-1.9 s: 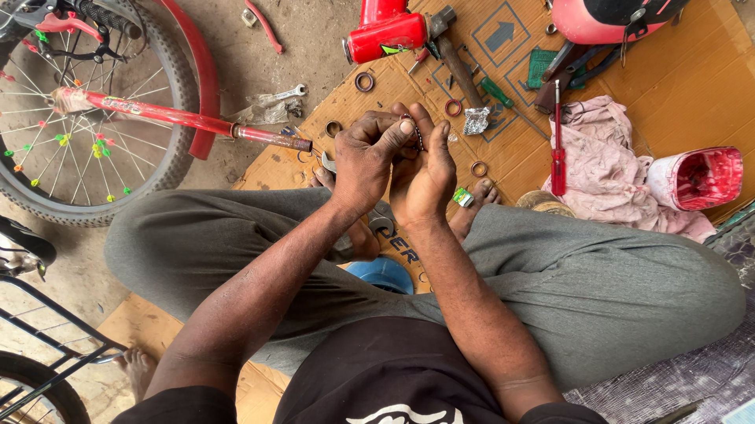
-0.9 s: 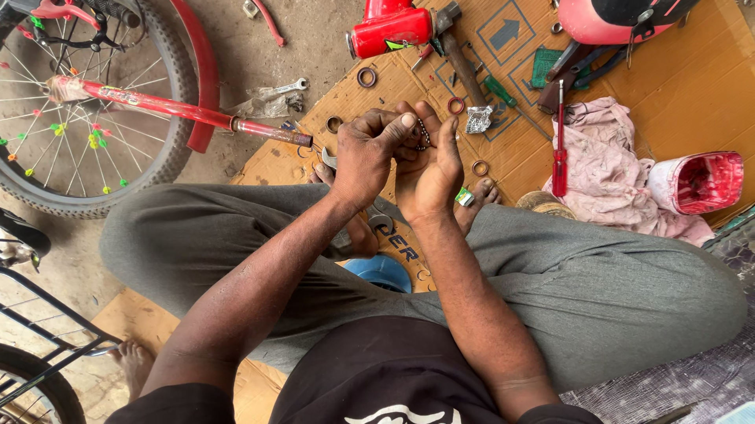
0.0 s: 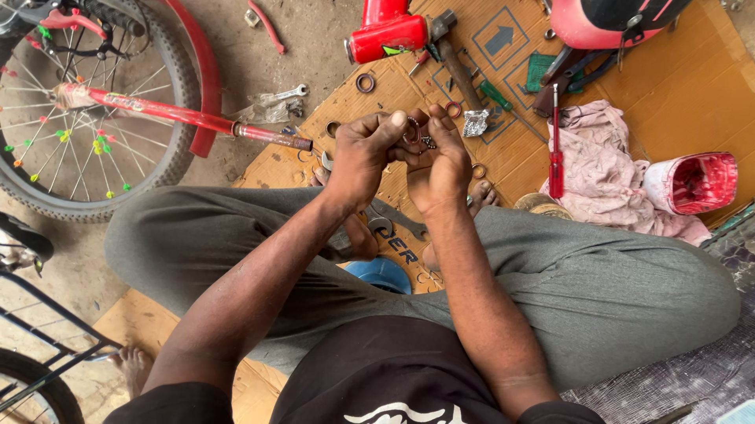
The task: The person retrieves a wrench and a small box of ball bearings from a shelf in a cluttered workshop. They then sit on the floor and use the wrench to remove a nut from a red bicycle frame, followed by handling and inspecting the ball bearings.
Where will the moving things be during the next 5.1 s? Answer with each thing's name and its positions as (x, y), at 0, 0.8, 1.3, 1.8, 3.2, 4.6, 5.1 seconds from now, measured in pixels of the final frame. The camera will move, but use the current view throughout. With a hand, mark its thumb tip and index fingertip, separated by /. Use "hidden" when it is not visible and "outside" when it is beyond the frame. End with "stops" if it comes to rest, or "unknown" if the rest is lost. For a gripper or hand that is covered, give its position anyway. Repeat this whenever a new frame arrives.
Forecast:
left hand: (397, 118)/(409, 128) (409, 119)/(413, 134) (408, 113)/(417, 125) (413, 110)/(412, 127) (410, 115)/(412, 132) (407, 116)/(416, 124) (415, 123)/(415, 131)
right hand: (444, 118)/(433, 110) (453, 117)/(424, 106) (454, 118)/(440, 107) (450, 122)/(421, 102) (456, 114)/(418, 98) (454, 119)/(439, 106) (455, 121)/(422, 102)

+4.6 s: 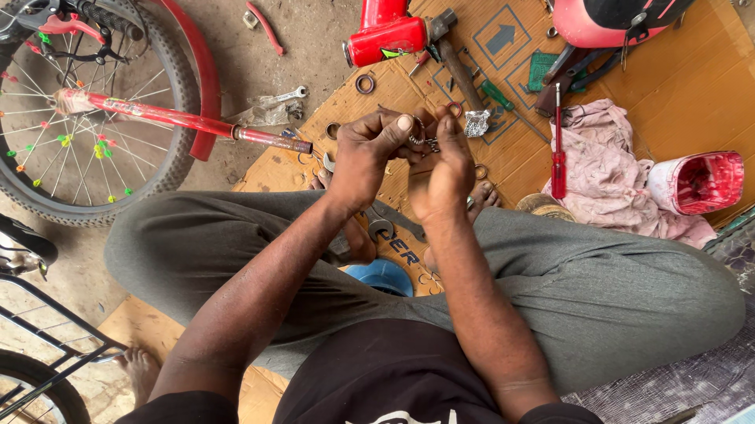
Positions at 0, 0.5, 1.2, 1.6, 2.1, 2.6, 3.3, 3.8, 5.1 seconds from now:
metal bearing cup ring: (414, 131) (416, 131) (410, 131) (401, 132) (405, 140) (405, 144) (439, 140) (452, 139) hidden
metal bearing cup ring: hidden hidden hidden hidden hidden hidden (383, 139) (383, 139) (437, 128)
bunch of small steel ball bearings: (432, 145) (422, 145) (421, 140) (421, 136) (427, 139) (429, 135) (681, 193) (644, 179) (517, 151)
left hand: (405, 122)/(414, 129) (414, 128)/(413, 136) (393, 121)/(405, 133) (379, 110)/(400, 120) (384, 115)/(402, 133) (388, 118)/(405, 136) (433, 182)/(425, 183) (451, 140)/(451, 134) (440, 133)/(440, 131)
right hand: (452, 123)/(438, 110) (454, 126)/(421, 106) (438, 128)/(428, 101) (438, 129)/(430, 101) (449, 124)/(431, 101) (467, 118)/(437, 107) (744, 188)/(725, 171) (677, 172)/(675, 152) (548, 125)/(537, 109)

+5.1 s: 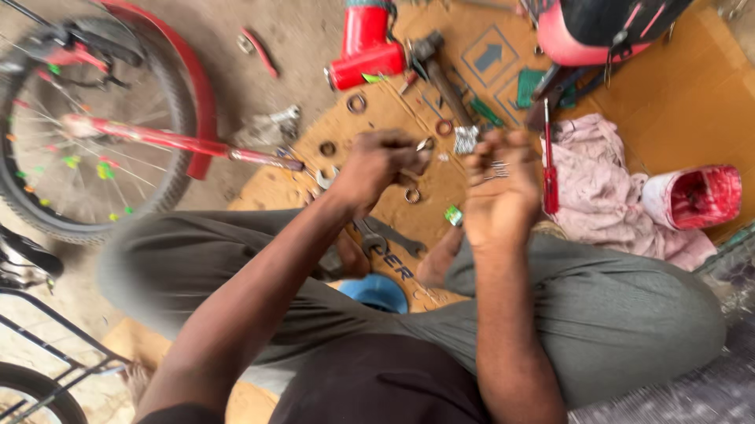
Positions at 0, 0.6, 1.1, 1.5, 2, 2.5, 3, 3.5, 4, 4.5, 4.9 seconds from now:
metal bearing cup ring: (423, 146) (413, 158) (407, 156) (416, 160) (408, 156) (406, 154) (426, 171) (410, 161) (411, 161) (405, 161) (407, 153)
bunch of small steel ball bearings: (498, 170) (417, 166) (429, 164) (438, 162) (419, 161) (415, 167) (418, 167) (422, 166) (435, 166) (447, 166) (421, 163)
left hand: (422, 153)/(424, 150) (402, 152)/(405, 168) (404, 160)/(407, 166) (401, 170)/(407, 161) (398, 150)/(405, 159) (399, 154)/(404, 161) (420, 183)/(417, 185) (398, 164)/(403, 171) (402, 166)/(405, 171) (383, 163)/(397, 165) (398, 146)/(403, 157)
right hand: (527, 144)/(517, 129) (449, 161)/(414, 140) (438, 156)/(408, 133) (467, 145)/(438, 137) (451, 153)/(416, 135) (444, 151)/(410, 134) (449, 143)/(414, 141) (435, 156)/(424, 133) (436, 154)/(421, 132) (459, 146)/(442, 135) (452, 154)/(418, 136)

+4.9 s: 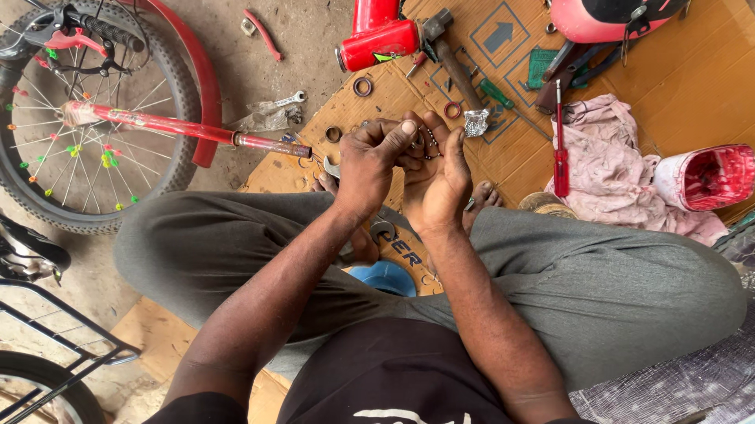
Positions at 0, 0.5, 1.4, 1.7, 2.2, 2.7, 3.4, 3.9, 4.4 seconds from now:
metal bearing cup ring: (416, 135) (416, 135) (419, 138) (417, 139) (419, 141) (406, 135) (418, 157) stops
left hand: (409, 127)/(414, 138) (413, 134)/(417, 143) (412, 129)/(418, 145) (411, 127)/(417, 143) (413, 133)/(419, 141) (387, 127)/(402, 131) (400, 142)/(414, 154) (421, 156)/(418, 159) (417, 148)/(418, 152)
right hand: (464, 134)/(428, 117) (448, 135)/(419, 112) (470, 132)/(433, 114) (457, 136)/(422, 115) (468, 118)/(431, 110) (523, 112)/(494, 117) (518, 93)/(494, 100) (482, 98)/(448, 94) (453, 113)/(412, 104)

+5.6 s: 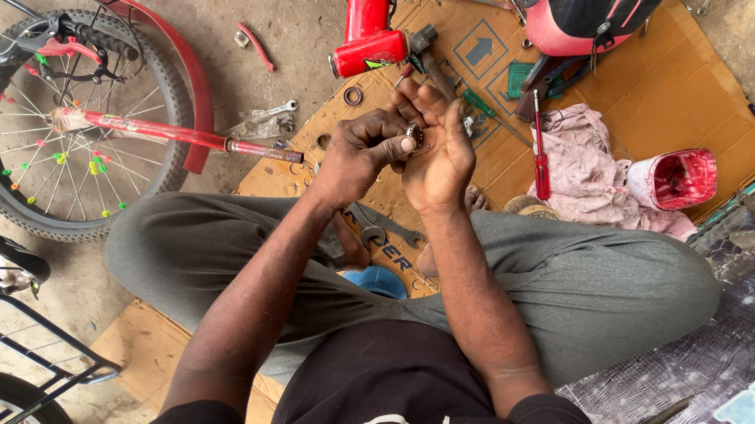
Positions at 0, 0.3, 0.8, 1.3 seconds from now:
metal bearing cup ring: (414, 137) (412, 137) (403, 127) (399, 127)
left hand: (411, 141)/(409, 146) (409, 146)/(412, 140) (386, 133)/(398, 133) (379, 130)/(391, 131)
right hand: (464, 105)/(423, 90) (454, 104)/(416, 88) (428, 129)/(422, 86) (429, 132)/(420, 92)

